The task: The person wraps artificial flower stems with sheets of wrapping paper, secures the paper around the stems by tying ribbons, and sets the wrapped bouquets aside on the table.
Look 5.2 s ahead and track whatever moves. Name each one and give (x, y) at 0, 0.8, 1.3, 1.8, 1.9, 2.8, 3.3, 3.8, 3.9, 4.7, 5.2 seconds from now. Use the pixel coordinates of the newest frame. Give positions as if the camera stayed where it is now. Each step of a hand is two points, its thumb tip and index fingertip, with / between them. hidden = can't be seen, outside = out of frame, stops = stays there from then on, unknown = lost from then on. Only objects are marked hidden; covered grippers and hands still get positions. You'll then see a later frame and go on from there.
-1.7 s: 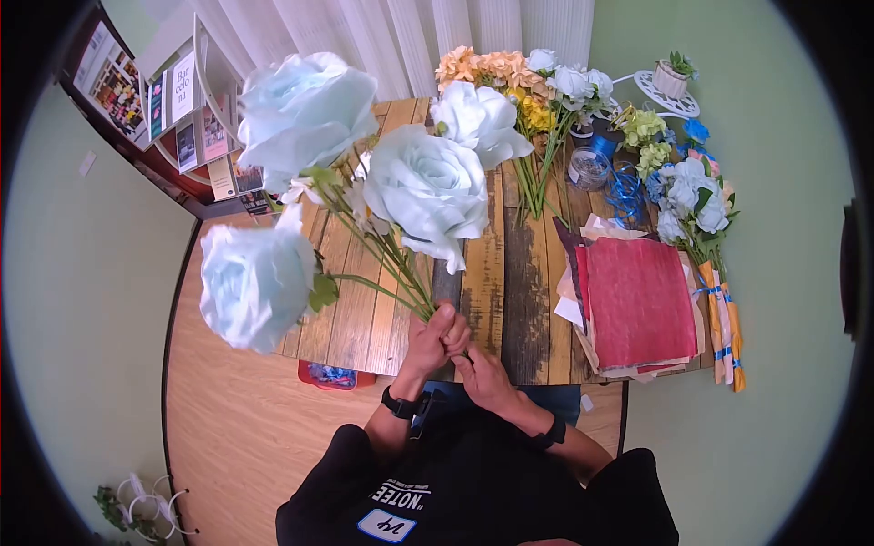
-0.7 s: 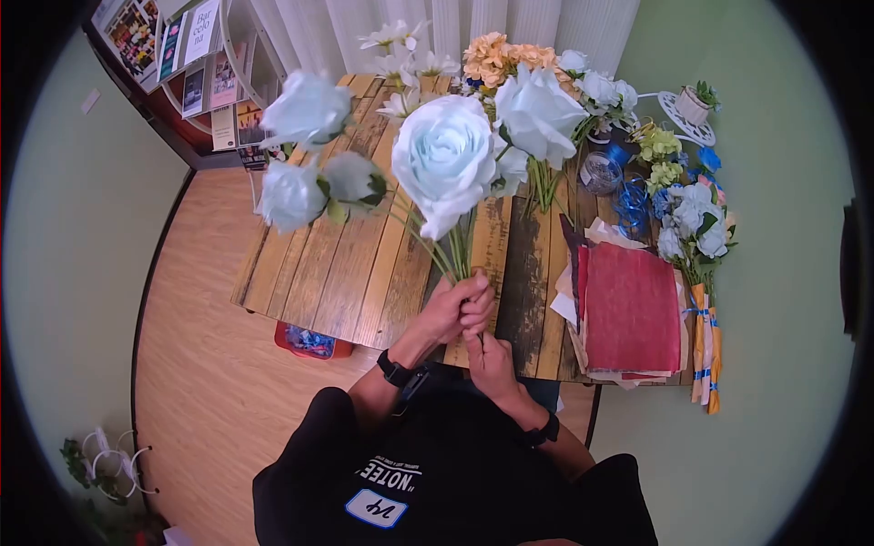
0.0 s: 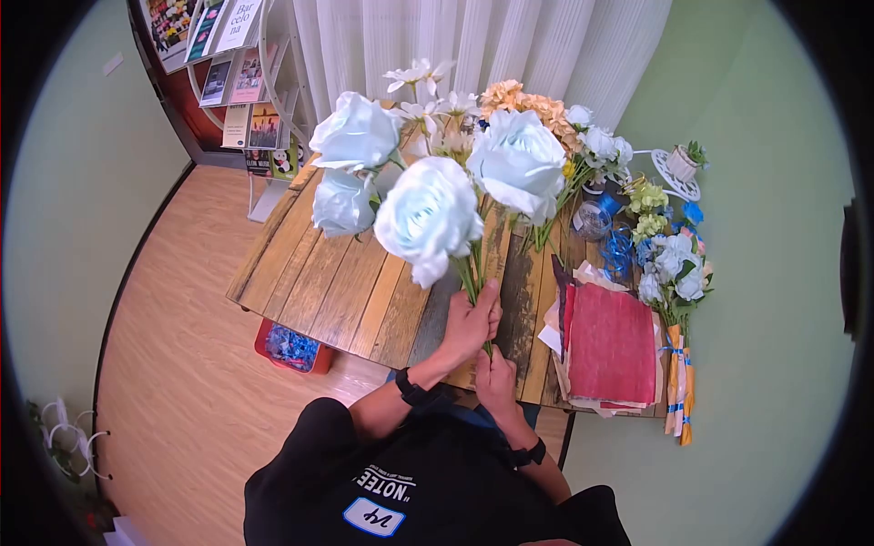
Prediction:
bouquet of pale blue roses and white daisies: (440, 205) (438, 238) (418, 206) (451, 201) (464, 205) (510, 251) (494, 235) (451, 221) (447, 217) (447, 201) (451, 206)
left hand: (491, 279)/(485, 313) (491, 301)/(484, 326) (473, 272)/(463, 307) (484, 268)/(478, 301) (490, 273)/(483, 307) (520, 322)/(501, 351) (507, 304)/(495, 332) (489, 279)/(485, 312) (488, 275)/(487, 307) (471, 269)/(476, 293) (463, 283)/(461, 309)
right hand: (478, 351)/(480, 355) (477, 353)/(479, 357) (462, 346)/(464, 346) (480, 343)/(486, 349) (500, 325)/(502, 330) (583, 287)/(557, 291) (547, 322)/(540, 313) (492, 369)/(487, 378) (490, 364)/(486, 371) (472, 348)/(477, 355) (623, 325)/(634, 326)

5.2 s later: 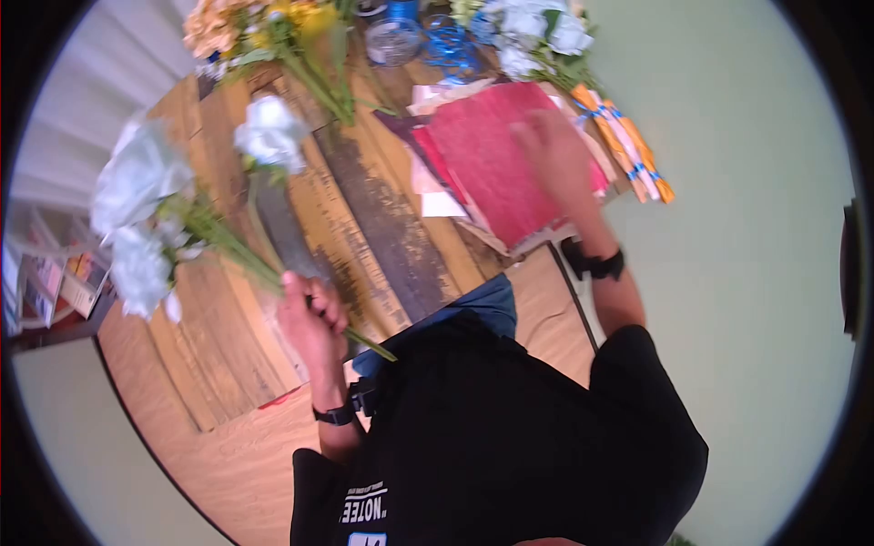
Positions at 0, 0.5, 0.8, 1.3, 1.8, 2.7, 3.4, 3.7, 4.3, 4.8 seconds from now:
bouquet of pale blue roses and white daisies: (194, 221) (207, 230) (209, 239) (215, 245) (216, 247) (218, 250) (194, 280) (135, 377) (140, 354) (186, 255)
red wrapping paper sheet: (503, 161) (503, 161) (503, 161) (503, 161) (506, 159) (513, 154) (288, 264) (272, 267) (298, 270) (299, 307)
left hand: (282, 272)/(307, 296) (293, 287)/(311, 314) (286, 293)/(307, 318) (289, 295)/(309, 320) unknown
right hand: (513, 137)/(529, 125) (547, 125)/(564, 122) (559, 119)/(569, 121) (568, 115)/(573, 117) (567, 118)/(570, 119) (576, 104)/(580, 101) (443, 109)/(436, 88) (320, 182)/(321, 179) (358, 213)/(360, 218) (335, 264)/(350, 273)

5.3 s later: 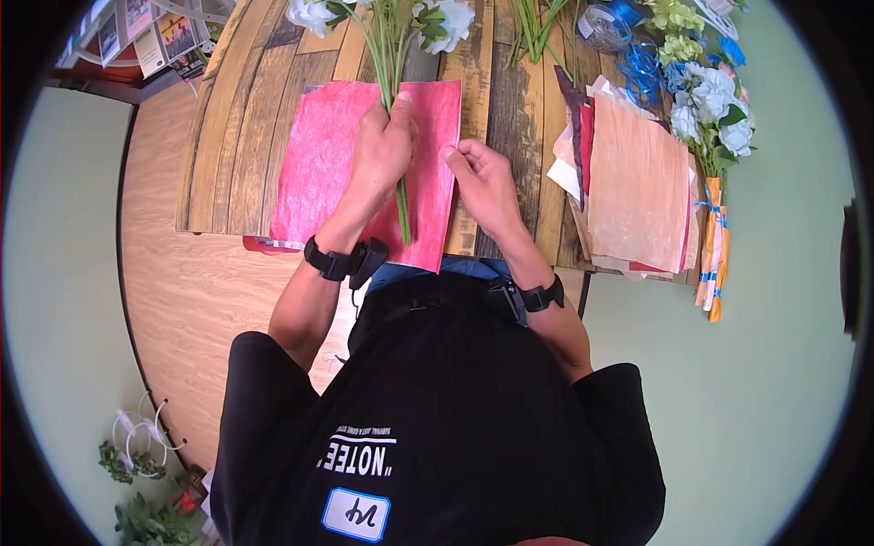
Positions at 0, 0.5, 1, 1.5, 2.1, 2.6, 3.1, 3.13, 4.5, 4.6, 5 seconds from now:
bouquet of pale blue roses and white daisies: (389, 34) (432, 44) (437, 53) (464, 61) (458, 72) (461, 78) (471, 79) (473, 79) (479, 85) (479, 81) (469, 78)
red wrapping paper sheet: (358, 171) (356, 168) (341, 166) (341, 151) (343, 141) (350, 137) (350, 142) (349, 142) (344, 130) (341, 133) (336, 137)
left hand: (405, 92)/(405, 122) (433, 121)/(417, 127) (415, 138)/(400, 124) (416, 151)/(389, 112) (390, 186)/(383, 152) (375, 203)/(380, 219) (377, 202)/(385, 206) (377, 201)/(384, 205) (359, 210)/(359, 181) (360, 211)/(360, 182) (355, 214)/(351, 189)
right hand: (446, 151)/(443, 160) (448, 122)/(425, 135) (431, 125)/(406, 123) (421, 115)/(403, 125) (419, 107)/(407, 114) (422, 103)/(411, 109) (410, 120)/(401, 122) (410, 121)/(400, 122) (404, 120)/(398, 122) (404, 120)/(396, 121) (446, 155)/(446, 139)

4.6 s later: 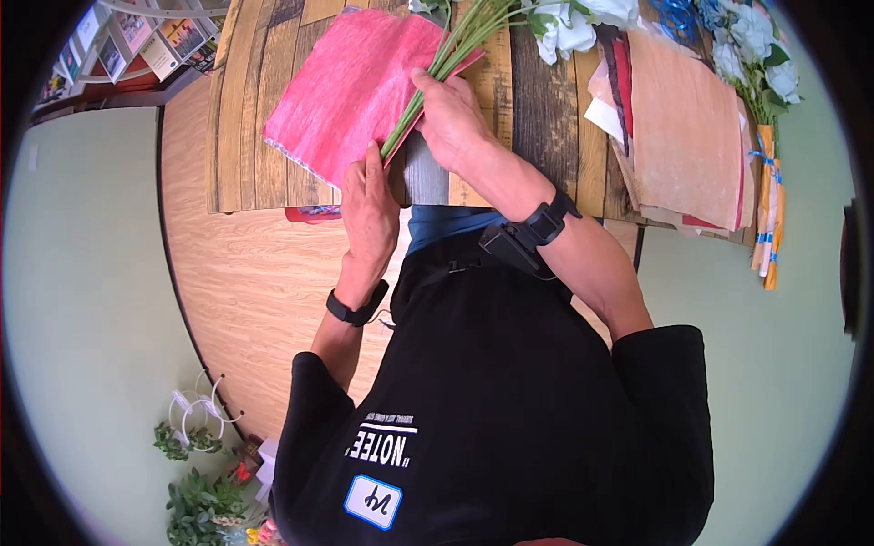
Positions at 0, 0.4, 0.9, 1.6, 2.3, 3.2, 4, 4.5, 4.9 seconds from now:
bouquet of pale blue roses and white daisies: (492, 19) (478, 16) outside outside (419, 11) (404, 11) (433, 12) outside outside
red wrapping paper sheet: (358, 93) (342, 99) (313, 100) (316, 104) (322, 112) (316, 108) (330, 103) (300, 82) (303, 72)
left hand: (382, 169)/(376, 138) (377, 173)/(370, 147) (344, 162)/(347, 146) (329, 163)/(337, 154) (342, 172)/(344, 150) (316, 189)/(304, 170) (317, 172)/(320, 168) (320, 133)/(293, 92) (317, 108)/(294, 65)
right hand: (416, 69)/(409, 72) (463, 98)/(463, 82) (402, 122)/(371, 84) (409, 87)/(378, 47) (401, 115)/(387, 87) (410, 82)/(397, 69) (414, 85)/(404, 74) (394, 62)/(377, 45) (388, 53)/(376, 32)

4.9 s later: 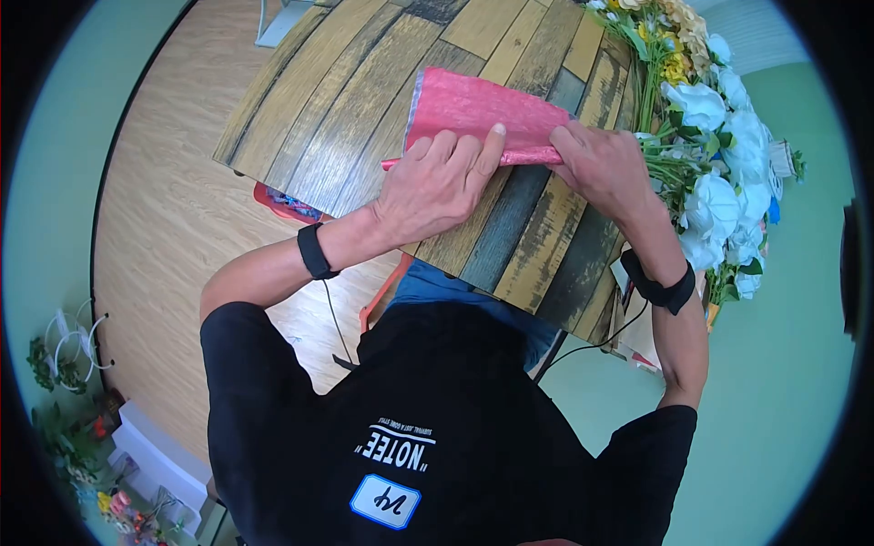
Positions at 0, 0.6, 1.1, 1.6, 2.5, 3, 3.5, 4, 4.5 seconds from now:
bouquet of pale blue roses and white daisies: (672, 167) (680, 170) (699, 186) (717, 192) (782, 206) (718, 110) (715, 112) (714, 67) (704, 9)
red wrapping paper sheet: (481, 120) (518, 122) (548, 132) (577, 136) (652, 170) (675, 224) (670, 243) (682, 218) (696, 177)
left hand: (472, 165)/(503, 122) (506, 161)/(508, 127) (515, 157)/(520, 130) (540, 139)/(551, 120) (631, 155)/(619, 143) (651, 199)/(641, 196) (660, 214)/(656, 216) (666, 192)/(666, 188) (685, 172)/(683, 161)
right hand: (551, 163)/(565, 146) (566, 159)/(583, 140) (580, 165)/(600, 150) (597, 157)/(617, 152) (680, 121)/(708, 104) (747, 167)/(740, 156) (726, 187)/(722, 186) (742, 211)/(755, 217) (670, 241)/(649, 209)

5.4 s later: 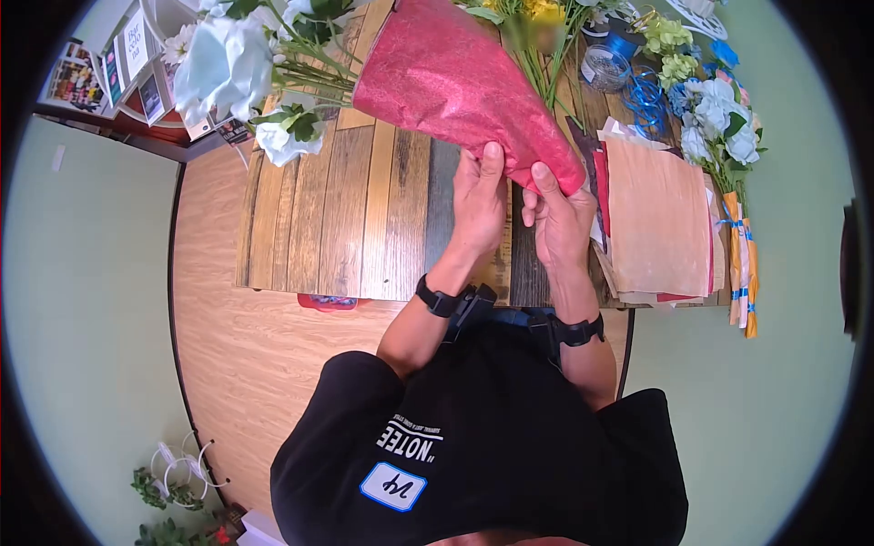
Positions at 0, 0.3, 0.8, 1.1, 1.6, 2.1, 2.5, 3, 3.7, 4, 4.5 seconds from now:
bouquet of pale blue roses and white daisies: (303, 68) (285, 138) (272, 169) (273, 167) (291, 165) (302, 156) (323, 141) (316, 150) (325, 142) (340, 135) (356, 145)
red wrapping paper sheet: (464, 93) (471, 125) (449, 169) (445, 186) (451, 187) (452, 196) (456, 198) (451, 222) (459, 187) (488, 224) (515, 223)
left hand: (483, 144)/(498, 127) (382, 130)/(405, 102) (346, 156)/(367, 137) (340, 159)/(361, 144) (348, 158)/(373, 148) (370, 164)/(405, 157) (380, 149)/(403, 153) (368, 150)/(395, 165) (374, 129)/(412, 156) (389, 125)/(429, 143) (429, 131)/(445, 141)
right hand: (540, 164)/(533, 159) (542, 173)/(535, 174) (516, 195)/(509, 193) (522, 185)/(509, 188) (528, 205)/(525, 203) (464, 213)/(465, 185) (474, 208)/(478, 207) (456, 223)/(473, 219) (457, 199)/(468, 174) (472, 184)/(481, 172) (482, 178)/(494, 164)

